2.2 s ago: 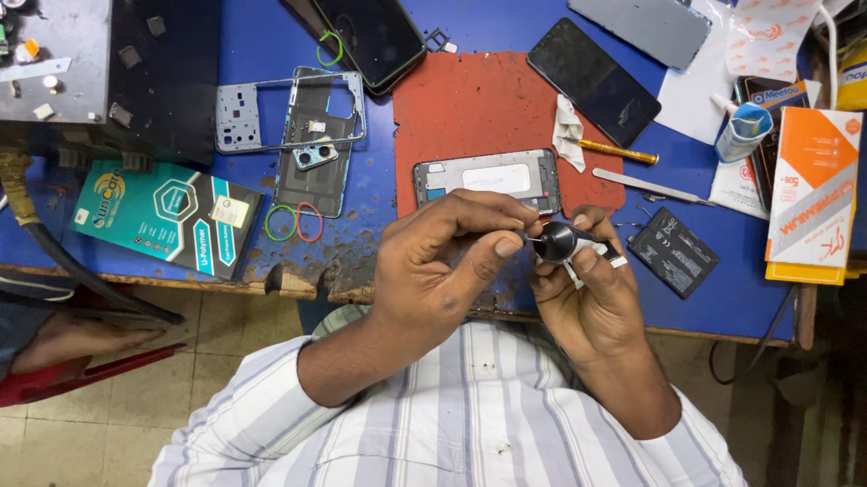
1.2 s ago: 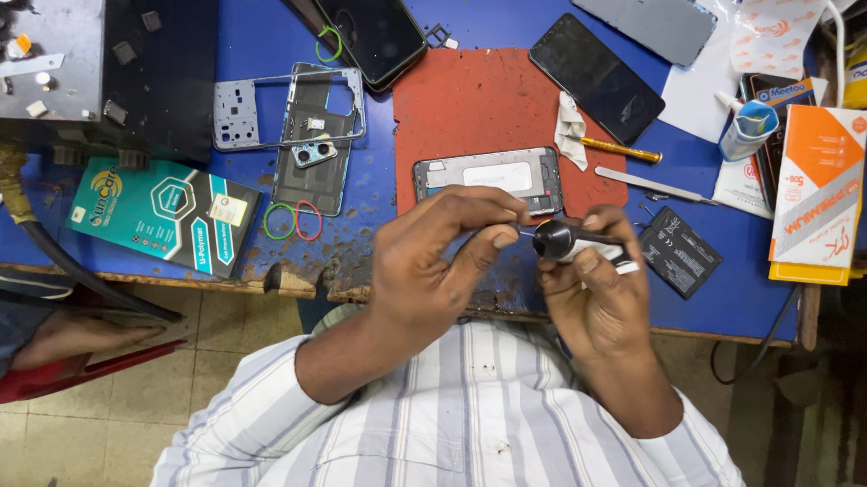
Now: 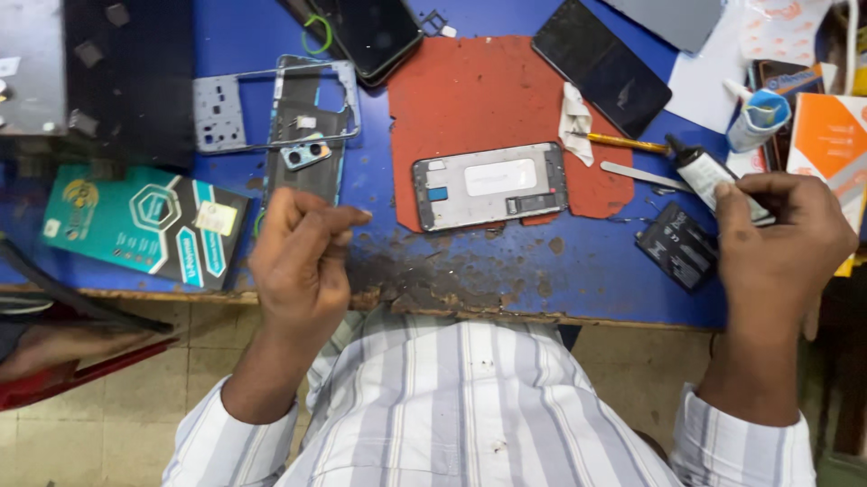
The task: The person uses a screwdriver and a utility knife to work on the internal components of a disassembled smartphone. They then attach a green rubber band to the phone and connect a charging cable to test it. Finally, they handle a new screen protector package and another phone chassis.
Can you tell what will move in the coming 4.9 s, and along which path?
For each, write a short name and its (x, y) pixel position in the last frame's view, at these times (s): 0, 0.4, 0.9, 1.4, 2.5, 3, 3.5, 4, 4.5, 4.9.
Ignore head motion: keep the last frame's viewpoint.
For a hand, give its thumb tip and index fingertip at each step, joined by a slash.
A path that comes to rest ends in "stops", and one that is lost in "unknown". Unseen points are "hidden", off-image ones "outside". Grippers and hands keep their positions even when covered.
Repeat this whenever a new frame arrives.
glue tube with black nozzle: (715, 184) (717, 176) (720, 165) stops
phone display panel with gold backing: (600, 68) (596, 62) (663, 18) (487, 180) (478, 247) (476, 244) (456, 225) (473, 218) (452, 259) (466, 234)
crumpled white cloth: (576, 122) (576, 122) (576, 122) (576, 122) (493, 169) (503, 161) (636, 133) (626, 83) stops
left hand: (340, 229)/(362, 208) (484, 238)/(480, 144) (485, 236)/(495, 123) (486, 188)/(503, 170) (498, 229)/(511, 192) (495, 237)/(500, 207) (463, 213)/(477, 182) (472, 218)/(483, 186) (466, 261)/(457, 264) (426, 255)/(469, 168)
right hand: (735, 201)/(752, 197) (629, 127)/(644, 73) (667, 89)/(692, 20) (587, 187)/(563, 187) (523, 191)/(506, 166) (523, 188)/(514, 171) (685, 138)/(677, 134) (682, 134)/(681, 108) (524, 332)/(524, 286) (515, 292)/(537, 254)

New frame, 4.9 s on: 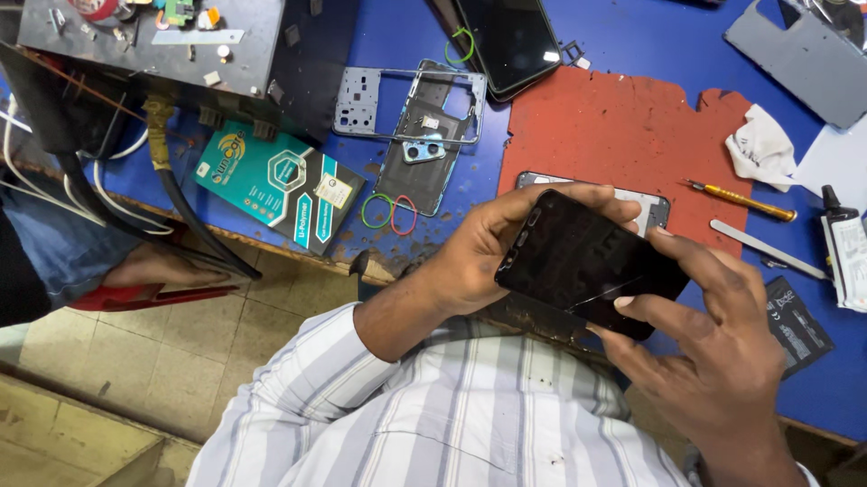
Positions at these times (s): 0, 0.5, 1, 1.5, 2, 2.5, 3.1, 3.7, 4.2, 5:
phone display panel with gold backing: (593, 268) (588, 278) (606, 285) (607, 296) (599, 296) (716, 212) (659, 218) (677, 220) (678, 225) (686, 226)
left hand: (531, 276)/(589, 203) (552, 268)/(575, 209) (579, 269)/(563, 253) (580, 273)/(564, 258) (571, 265)/(564, 249) (525, 245)/(544, 219) (591, 316)/(623, 256) (596, 312)/(613, 257) stops
right hand: (597, 332)/(634, 300) (597, 368)/(620, 295) (684, 313)/(567, 299) (683, 324)/(560, 315) (676, 330)/(556, 314) (660, 292)/(730, 224) (650, 286)/(700, 219) (649, 285)/(701, 223) (653, 290)/(703, 232) (651, 288)/(704, 231)

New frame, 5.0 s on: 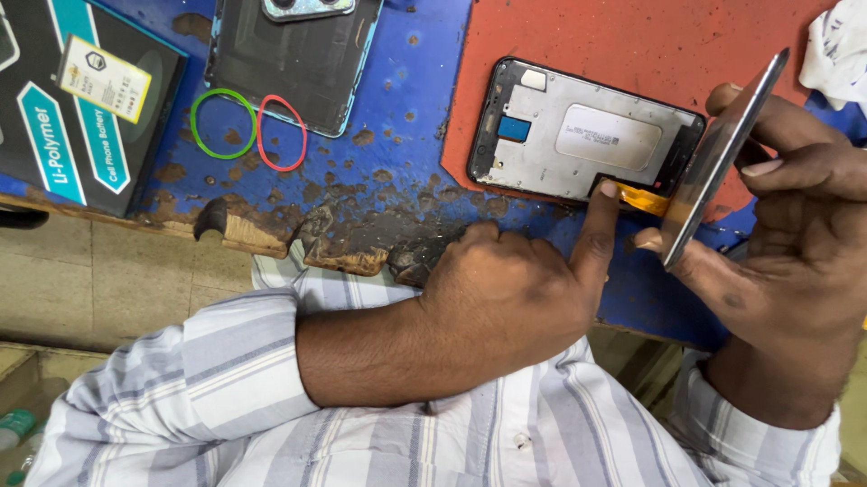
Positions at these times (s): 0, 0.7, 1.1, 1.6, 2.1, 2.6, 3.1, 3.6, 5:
phone display panel with gold backing: (722, 160) (723, 164) (737, 174) (720, 170) (726, 171) (710, 175) (692, 160) (693, 160) (713, 157)
left hand: (565, 269)/(600, 188) (575, 268)/(609, 194) (579, 276)/(616, 198) (574, 263)/(605, 192) stops
right hand: (645, 236)/(752, 175) (644, 236)/(756, 174) (641, 229)/(730, 175) (644, 235)/(755, 176) (645, 235)/(761, 177) (644, 234)/(758, 173) (641, 236)/(762, 173) (645, 232)/(756, 172) (646, 232)/(762, 166)

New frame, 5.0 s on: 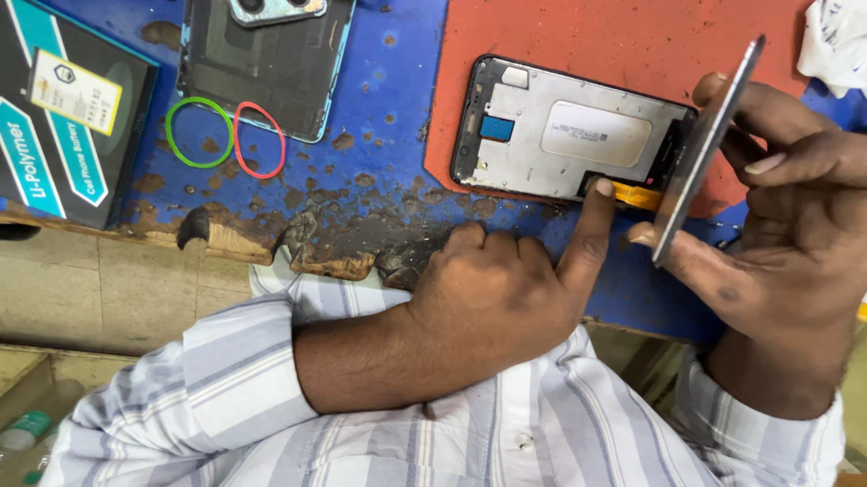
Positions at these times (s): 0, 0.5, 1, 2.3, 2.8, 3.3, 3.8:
phone display panel with gold backing: (706, 152) (710, 154) (695, 162) (682, 156) (674, 155) (668, 156) (654, 141)

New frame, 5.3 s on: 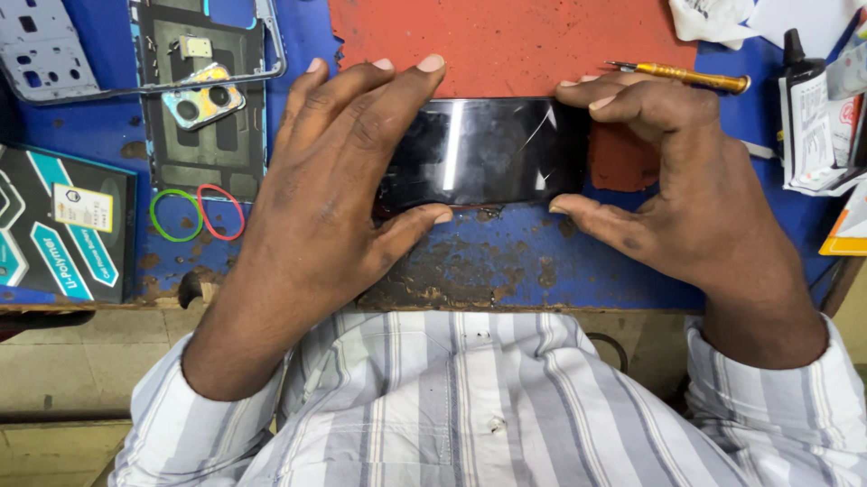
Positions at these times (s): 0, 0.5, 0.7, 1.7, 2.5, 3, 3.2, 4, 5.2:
phone display panel with gold backing: (481, 150) (474, 150) (467, 149) (423, 197) outside (86, 356) (48, 349) (301, 270) outside
black phone chassis with silver inner plate: (481, 157) (481, 157) (470, 155) (425, 195) outside (99, 346) (62, 339) (305, 266) outside
green rubber band: (173, 213) (173, 213) (173, 213) (173, 213) (173, 213) (252, 197) (287, 190) (458, 156) (350, 74)
left hand: (448, 225)/(432, 60) (446, 212)/(403, 47) (439, 189)/(388, 29) (374, 203)/(388, 99) outside (95, 353)/(52, 265) (57, 347)/(13, 255) (310, 300)/(311, 200) unknown
right hand: (551, 204)/(608, 109) (562, 211)/(550, 150) (555, 193)/(549, 149) (501, 227)/(512, 194) (240, 233)/(213, 220) (205, 234)/(200, 205) (224, 237)/(216, 205) (513, 170)/(504, 83) (489, 273)/(491, 266)

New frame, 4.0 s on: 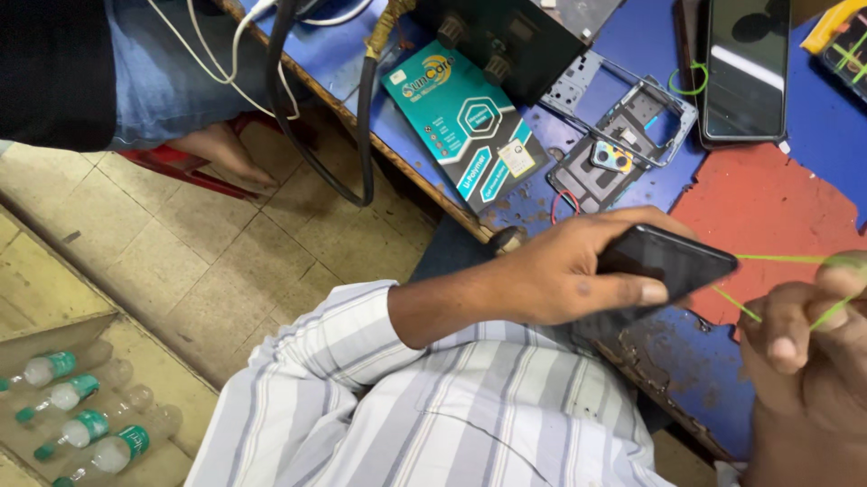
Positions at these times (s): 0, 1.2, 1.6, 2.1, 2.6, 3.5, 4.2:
phone display panel with gold backing: (648, 277) (768, 172) (733, 137) outside (799, 252) (804, 362) (735, 214)
black phone chassis with silver inner plate: (648, 277) (755, 170) (724, 136) (865, 228) (787, 250) (792, 359) (719, 211)
green rubber band: (772, 281) (694, 206) (714, 250) (795, 246) (737, 264) (801, 377) (672, 218)
left hand: (659, 295)/(687, 248) (799, 98)/(794, 74) (735, 28)/(745, 41) outside (812, 276)/(856, 213) (752, 371)/outside (725, 246)/(752, 124)
right hand: (807, 308)/(825, 264) (690, 370)/(679, 370) (756, 486)/(739, 479) (752, 372)/(738, 349) (726, 344)/(711, 280) (766, 383)/(781, 332) (668, 332)/(695, 338)

